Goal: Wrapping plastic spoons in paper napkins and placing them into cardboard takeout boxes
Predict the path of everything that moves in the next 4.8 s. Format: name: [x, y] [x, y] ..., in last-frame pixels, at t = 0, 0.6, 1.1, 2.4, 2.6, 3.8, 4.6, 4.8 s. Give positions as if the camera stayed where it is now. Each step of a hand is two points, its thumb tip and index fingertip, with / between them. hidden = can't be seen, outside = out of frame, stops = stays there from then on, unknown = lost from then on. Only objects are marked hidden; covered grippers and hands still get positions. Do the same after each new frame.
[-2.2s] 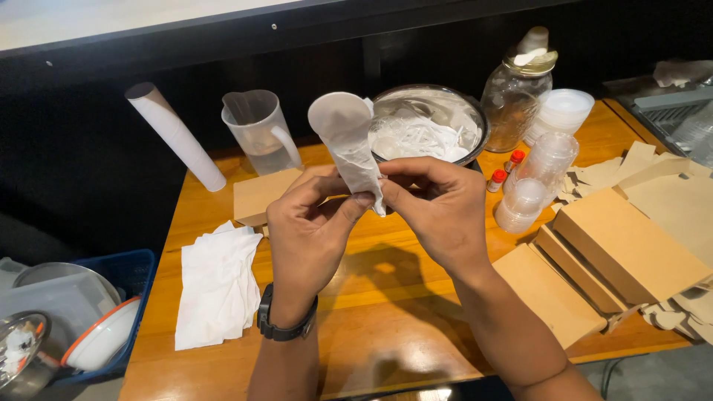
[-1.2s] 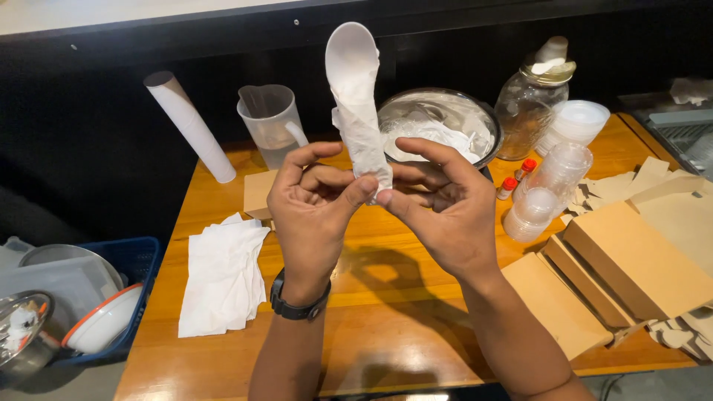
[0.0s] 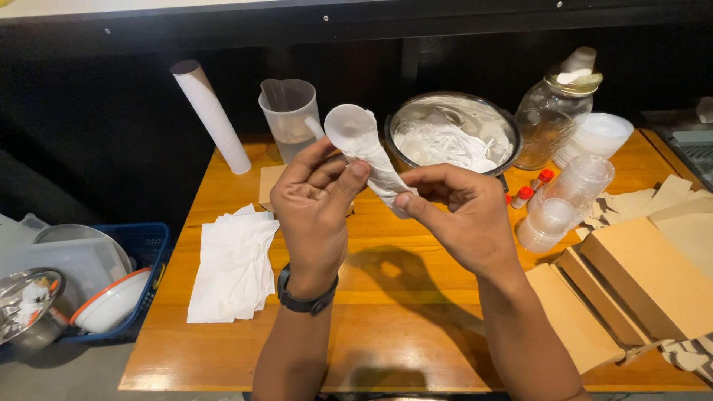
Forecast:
napkin-wrapped plastic spoon: [369, 156] [365, 166] [385, 152] [343, 144] [353, 150] [405, 182] [413, 201] [399, 187]
left hand: [364, 166]/[339, 132] [366, 169]/[333, 113] [402, 183]/[396, 174] [380, 170]/[364, 169] [391, 177]/[378, 171] [402, 191]/[391, 194] [410, 196]/[389, 139] [400, 185]/[358, 119]
right hand: [396, 200]/[401, 179] [392, 207]/[400, 161] [405, 199]/[410, 165] [393, 209]/[393, 197] [392, 208]/[394, 196] [409, 204]/[415, 190] [416, 202]/[420, 204] [400, 222]/[412, 178]

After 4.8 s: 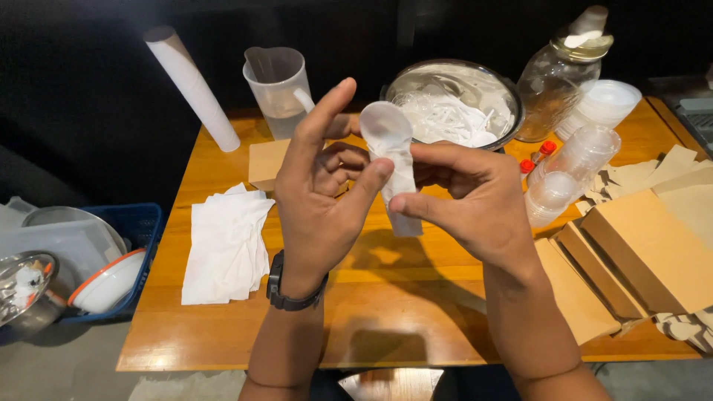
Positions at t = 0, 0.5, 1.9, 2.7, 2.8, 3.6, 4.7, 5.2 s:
napkin-wrapped plastic spoon: [393, 165] [438, 119] [420, 103] [368, 92] [426, 54] [426, 43] [528, 43] [583, 29]
brown cardboard takeout box: [269, 162] [269, 162] [318, 181] [342, 175] [380, 124] [412, 128] [394, 118] [379, 107]
left hand: [394, 163]/[346, 88] [418, 188]/[408, 184] [291, 119]/[297, 106] [317, 147]/[311, 129] [317, 156]/[302, 97] [409, 178]/[358, 103] [380, 162]/[316, 78] [288, 123]/[311, 95]
right hand: [395, 203]/[408, 154] [409, 181]/[416, 151] [420, 154]/[421, 154] [381, 191]/[398, 138] [393, 166]/[434, 115] [461, 165]/[423, 105] [410, 171]/[508, 78] [509, 104]/[550, 58]

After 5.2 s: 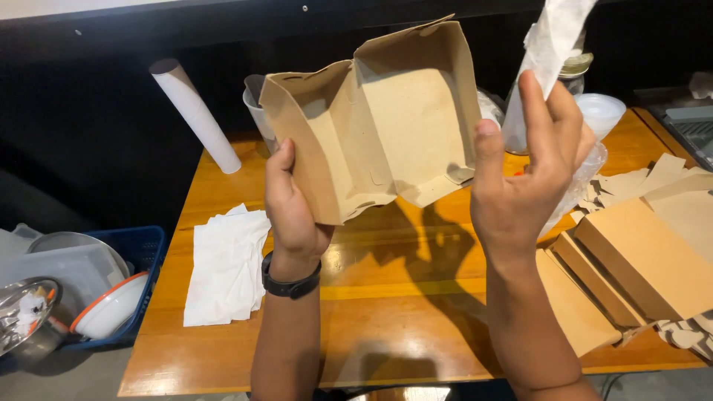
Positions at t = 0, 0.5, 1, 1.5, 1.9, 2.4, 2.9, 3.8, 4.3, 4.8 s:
napkin-wrapped plastic spoon: [546, 56] [381, 129] [367, 141] [355, 150] [333, 141] [388, 125] hidden hidden hidden hidden
brown cardboard takeout box: [368, 128] [400, 129] [416, 148] [383, 128] [372, 118] [397, 100] [334, 161] [335, 175] [337, 190] [333, 188]
left hand: [283, 145]/[305, 119] [323, 149]/[331, 113] [365, 151]/[361, 101] [304, 133]/[326, 111] [286, 151]/[318, 124] [343, 179]/[355, 145] [371, 200]/[379, 182] [394, 218]/[397, 196] [387, 224]/[382, 188] [390, 221]/[385, 193]
right hand: [485, 124]/[520, 81] [398, 177]/[435, 135] [392, 186]/[406, 146] [455, 162]/[443, 151] [432, 163]/[454, 153] [409, 171]/[446, 117] [440, 195]/[424, 170] [436, 184]/[439, 188] [419, 185]/[420, 182] [419, 191]/[426, 188]

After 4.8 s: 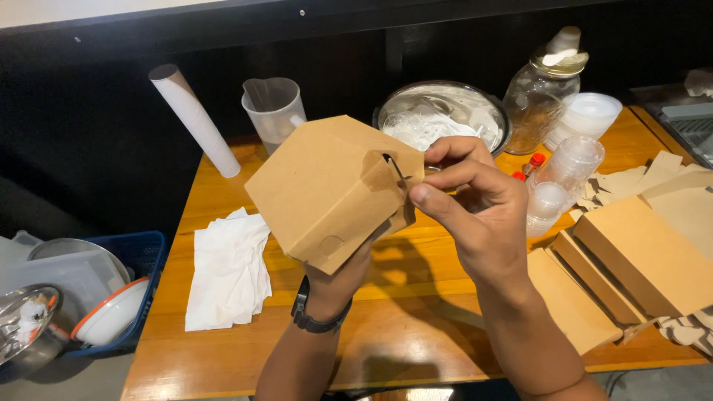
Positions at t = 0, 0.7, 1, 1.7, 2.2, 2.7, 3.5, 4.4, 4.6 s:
brown cardboard takeout box: [332, 189] [336, 188] [354, 184] [373, 151] [355, 156] [401, 153] [386, 164] [386, 169] [395, 166]
left hand: [389, 221]/[384, 194] [387, 214]/[388, 195] [380, 234]/[361, 207] [408, 189]/[365, 156] [330, 161]/[314, 116] [374, 168]/[328, 114] [346, 164]/[324, 116] [344, 155]/[321, 92] [363, 150]/[350, 90]
right hand: [417, 191]/[423, 188] [411, 187]/[421, 185] [435, 200]/[421, 142] [433, 149]/[410, 116] [407, 152]/[413, 119] [443, 169]/[417, 95] [425, 182]/[400, 105] [402, 194]/[394, 114] [391, 185]/[405, 94]

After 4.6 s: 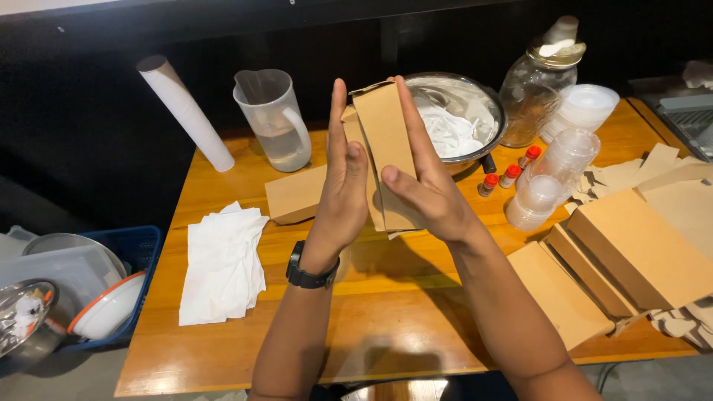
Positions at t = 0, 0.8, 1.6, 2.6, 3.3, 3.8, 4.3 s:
brown cardboard takeout box: [382, 156] [401, 168] [362, 108] [539, 246] [580, 298] stops
left hand: [349, 140]/[337, 78] [397, 196]/[354, 123] [332, 131]/[286, 111] [469, 254]/[457, 185] [497, 291]/[484, 251] [219, 271]/[189, 268] [207, 285]/[193, 278]
right hand: [378, 176]/[393, 83] [451, 177]/[428, 114] [409, 159]/[435, 69] [569, 312]/[560, 238] [556, 353]/[573, 354] [366, 306]/[363, 278] [459, 119]/[459, 103]

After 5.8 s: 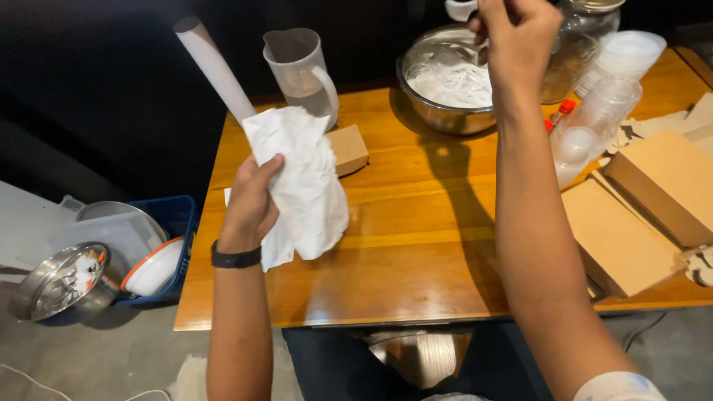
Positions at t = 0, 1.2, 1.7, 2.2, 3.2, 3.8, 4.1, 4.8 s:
white paper napkin: [299, 184] [406, 80] [419, 87] [394, 104] [376, 100] [371, 90] [369, 86] [404, 122]
white plastic spoon: [468, 11] [370, 57] [373, 69] [353, 59] [342, 57] [305, 63] [305, 74] [349, 71]
left hand: [280, 158]/[285, 141] [380, 81]/[381, 69] [394, 89]/[382, 80] [385, 73]/[367, 43] [337, 67]/[389, 44] [343, 69]/[346, 45] [341, 76]/[337, 51] [369, 71]/[384, 86]
right hand: outside/[474, 8] [404, 102]/[413, 86] [439, 93]/[477, 66] [425, 112]/[411, 94] [399, 106]/[374, 102] [378, 144]/[376, 124] [366, 113]/[358, 99] [415, 111]/[426, 113]

